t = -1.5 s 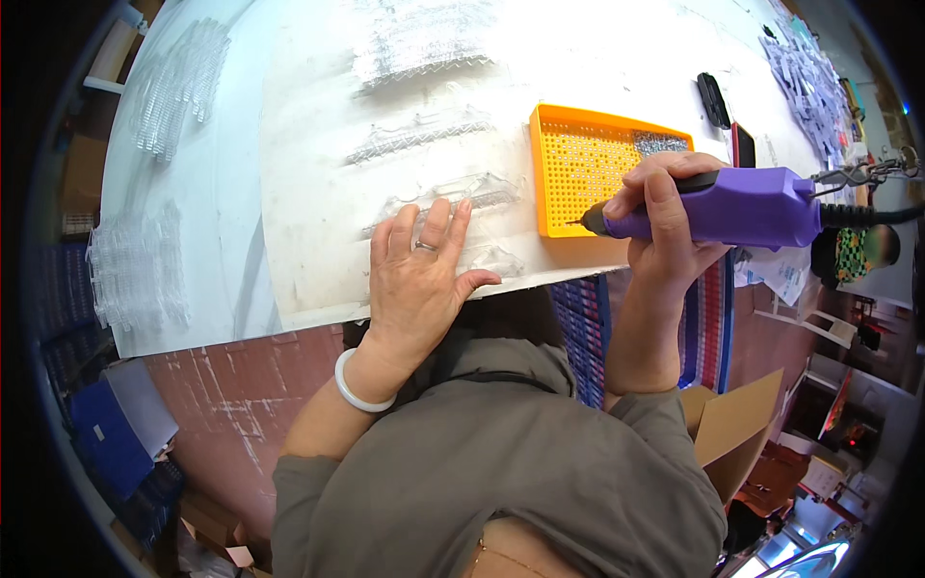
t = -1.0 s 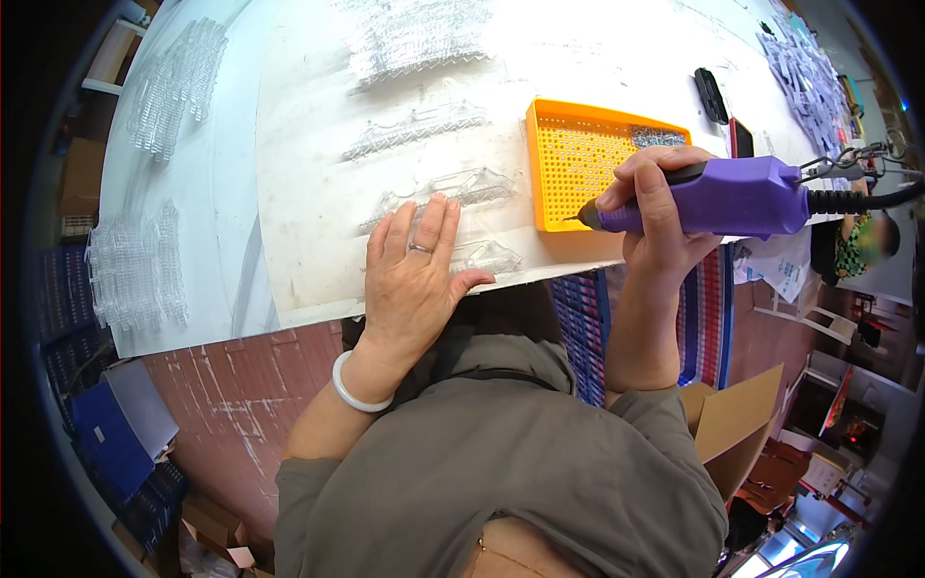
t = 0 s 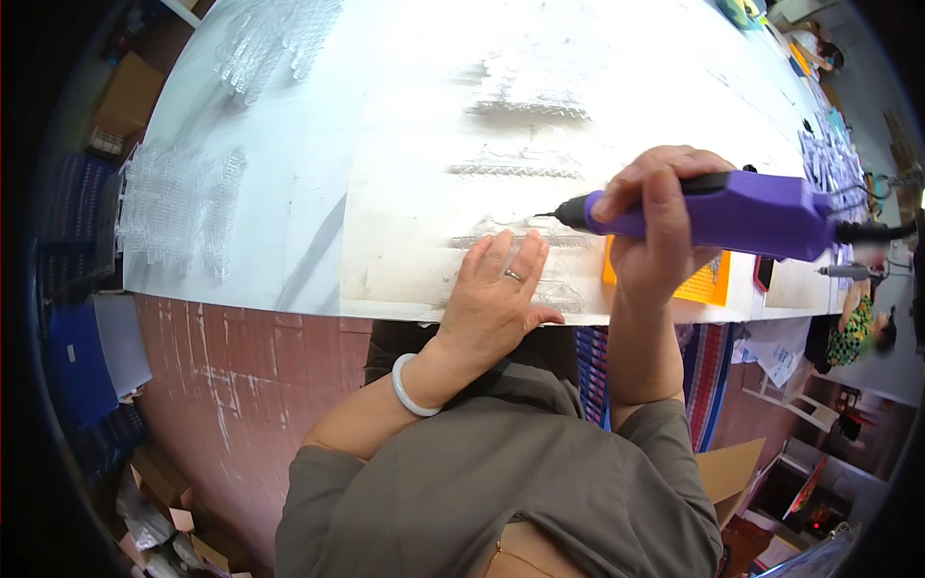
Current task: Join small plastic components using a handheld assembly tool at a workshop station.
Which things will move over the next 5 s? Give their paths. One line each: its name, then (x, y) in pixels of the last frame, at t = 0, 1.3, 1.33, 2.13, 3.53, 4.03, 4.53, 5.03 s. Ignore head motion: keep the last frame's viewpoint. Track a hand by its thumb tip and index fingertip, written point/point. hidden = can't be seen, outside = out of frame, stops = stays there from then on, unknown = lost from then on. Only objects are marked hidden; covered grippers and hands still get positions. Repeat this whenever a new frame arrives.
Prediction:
purple electric screwdriver: (715, 212) (595, 133) (596, 133) (766, 282) (778, 289) (688, 195) (670, 184) (624, 130)
clear plastic toothed strip: (523, 233) (495, 232) (495, 233) (522, 227) stops
right hand: (655, 175)/(683, 162) (485, 149)/(497, 139) (486, 149)/(497, 138) (728, 248)/(736, 247) (758, 247)/(773, 244) (614, 161)/(638, 148) (584, 162)/(606, 146) (541, 145)/(554, 128)

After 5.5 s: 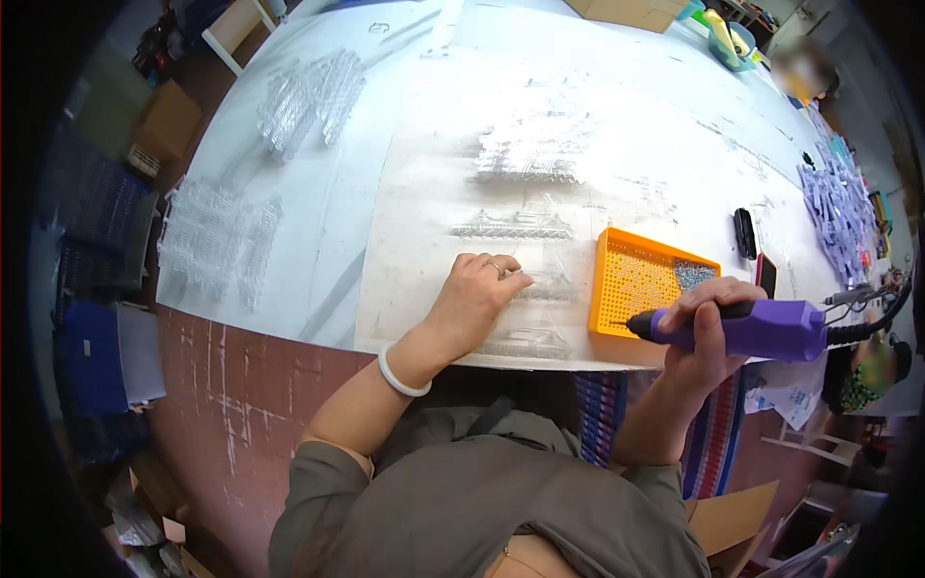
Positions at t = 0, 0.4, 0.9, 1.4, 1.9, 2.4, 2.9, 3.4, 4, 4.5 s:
purple electric screwdriver: (740, 328) (751, 342) (745, 352) (753, 331) (737, 316) (730, 322) (743, 322) (691, 294) (674, 286) (673, 288)
clear plastic toothed strip: (523, 283) (522, 208) (512, 216) stops
clear plastic toothed strip: (517, 344) (517, 344) (517, 344) (527, 330) (530, 308) stops
left hand: (505, 301)/(527, 280) (504, 224)/(522, 202) unknown
right hand: (708, 307)/(731, 294) (711, 325)/(736, 314) (707, 324)/(723, 318) (720, 294)/(723, 295) (701, 284)/(705, 285) (688, 288)/(694, 294) (724, 294)/(731, 287) (643, 266)/(658, 256) (613, 264)/(627, 253) (613, 266)/(626, 255)

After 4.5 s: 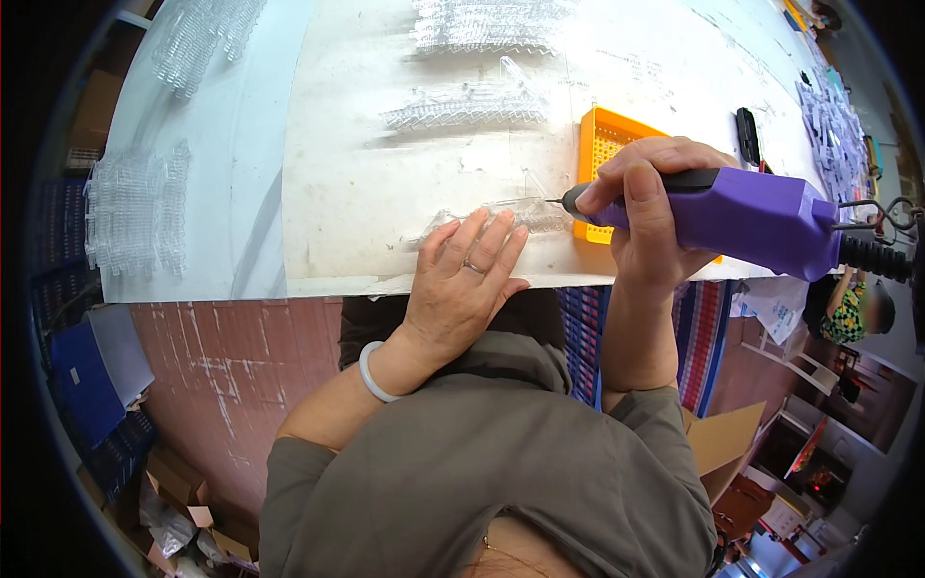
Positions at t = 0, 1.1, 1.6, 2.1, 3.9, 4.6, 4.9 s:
purple electric screwdriver: (718, 212) (784, 242) (772, 238) (769, 235) (680, 217) (637, 176) (621, 153)
right hand: (627, 168)/(649, 154) (753, 195)/(762, 194) (736, 188)/(738, 190) (731, 187)/(735, 187) (578, 179)/(614, 156) (502, 162)/(531, 134) (495, 168)/(521, 120)

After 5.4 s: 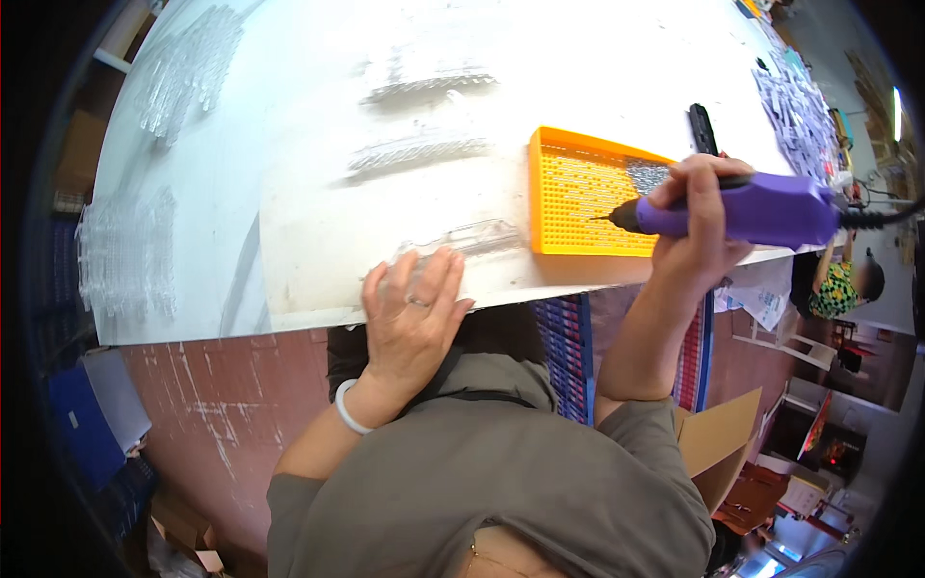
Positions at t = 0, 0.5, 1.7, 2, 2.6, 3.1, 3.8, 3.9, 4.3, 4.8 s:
purple electric screwdriver: (737, 211) (713, 201) (636, 212) (600, 214) (561, 224) (537, 232) (488, 202) (490, 200) (471, 198) (441, 170)
left hand: (458, 304)/(456, 262) (459, 303)/(459, 260) (446, 290)/(428, 248) (426, 270)/(417, 249) (414, 273)/(405, 269) (421, 280)/(414, 265) (443, 300)/(434, 263) (442, 300)/(433, 263) (443, 299)/(434, 262) (449, 305)/(434, 261)
right hand: (698, 165)/(705, 163) (668, 161)/(671, 162) (596, 170)/(627, 141) (565, 182)/(587, 139) (512, 203)/(544, 150) (468, 225)/(504, 167) (413, 190)/(429, 153) (411, 186)/(431, 151) (388, 193)/(404, 158) (350, 207)/(351, 174)

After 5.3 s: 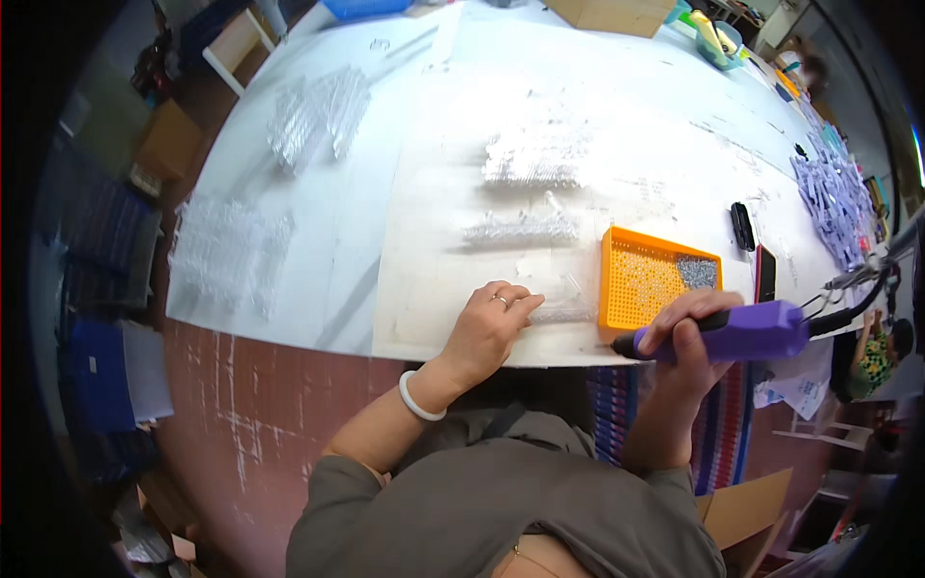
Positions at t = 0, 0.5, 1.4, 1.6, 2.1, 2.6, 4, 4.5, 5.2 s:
purple electric screwdriver: (726, 334) (714, 336) (668, 317) (669, 330) (715, 362) (715, 352) (693, 338) (742, 333) (732, 260)
clear plastic toothed strip: (522, 224) (542, 211) hidden hidden hidden hidden hidden hidden hidden
clear plastic toothed strip: (543, 303) (534, 220) hidden hidden hidden hidden hidden hidden hidden
clear plastic toothed strip: (520, 234) (541, 217) hidden hidden hidden hidden hidden hidden hidden
clear plastic toothed strip: hidden hidden (266, 254) (299, 260) (535, 331) (526, 336) stops
clear plastic toothed strip: hidden hidden (261, 250) (296, 255) (537, 313) (517, 283) (509, 294) stops
clear plastic toothed strip: hidden hidden hidden hidden hidden hidden (218, 242) (428, 271) (479, 266)
left hand: (524, 323)/(537, 297) (511, 232)/(519, 201) (288, 266)/(264, 251) (302, 283)/(284, 262) (521, 347)/(534, 311) (491, 298)/(498, 271) (223, 250)/(206, 234) (396, 291)/(405, 265) (445, 286)/(460, 265)
right hand: (678, 322)/(701, 305) (660, 327)/(681, 313) (636, 311)/(655, 294) (632, 321)/(654, 305) (678, 345)/(702, 331) (667, 344)/(691, 328) (656, 322)/(668, 306) (708, 307)/(726, 300) (697, 234)/(704, 231)

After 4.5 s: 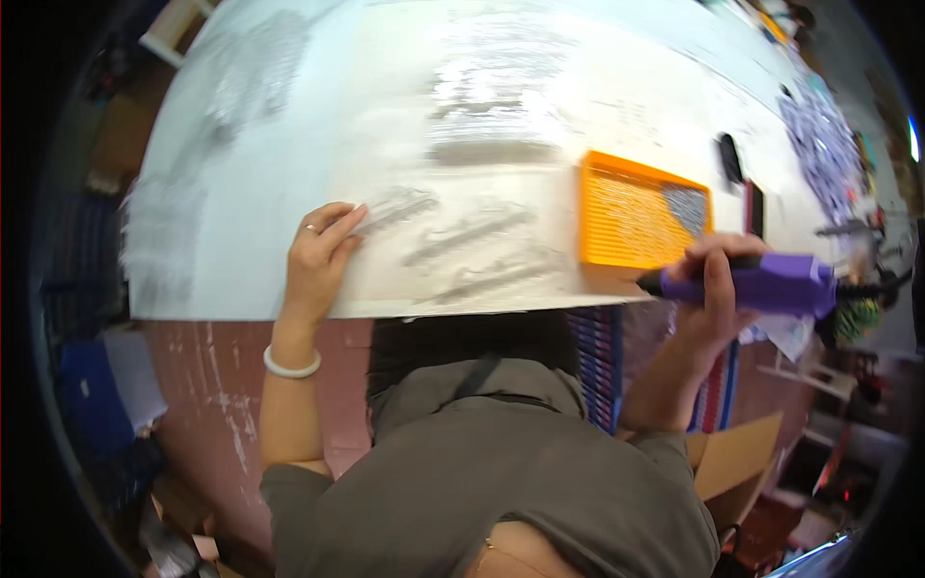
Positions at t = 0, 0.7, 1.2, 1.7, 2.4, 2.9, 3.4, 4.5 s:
purple electric screwdriver: (749, 283) (735, 197) (723, 187) (727, 183) (569, 97) (543, 89) (654, 92) (725, 183)
clear plastic toothed strip: (387, 214) (444, 203) (446, 204) (450, 204) (444, 202) (444, 203) (446, 204) hidden
left hand: (355, 240)/(362, 210) (408, 228)/(422, 203) (406, 231)/(422, 206) (415, 228)/(424, 205) (420, 232)/(426, 206) (418, 232)/(426, 207) (404, 235)/(425, 204) unknown
right hand: (711, 250)/(731, 243) (695, 165)/(702, 162) (678, 164)/(682, 163) (708, 147)/(715, 143) (511, 87)/(521, 80) (470, 101)/(477, 93) (580, 73)/(586, 60) (687, 155)/(691, 153)

